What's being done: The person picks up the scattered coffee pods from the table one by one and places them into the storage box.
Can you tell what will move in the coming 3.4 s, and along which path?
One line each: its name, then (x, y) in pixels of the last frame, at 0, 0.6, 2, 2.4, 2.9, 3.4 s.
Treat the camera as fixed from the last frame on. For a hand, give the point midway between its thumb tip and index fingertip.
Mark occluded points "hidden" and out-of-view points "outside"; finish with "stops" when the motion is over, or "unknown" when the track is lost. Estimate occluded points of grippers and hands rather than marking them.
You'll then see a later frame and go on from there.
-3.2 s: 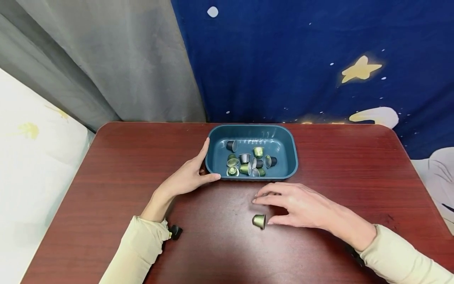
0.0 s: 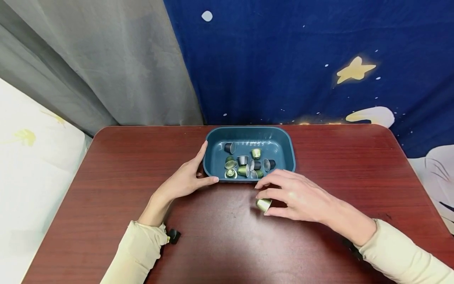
green metallic coffee pod: (263, 204) (278, 181) (274, 155) (271, 149) stops
right hand: (257, 207) (272, 183) (270, 157) (267, 153) stops

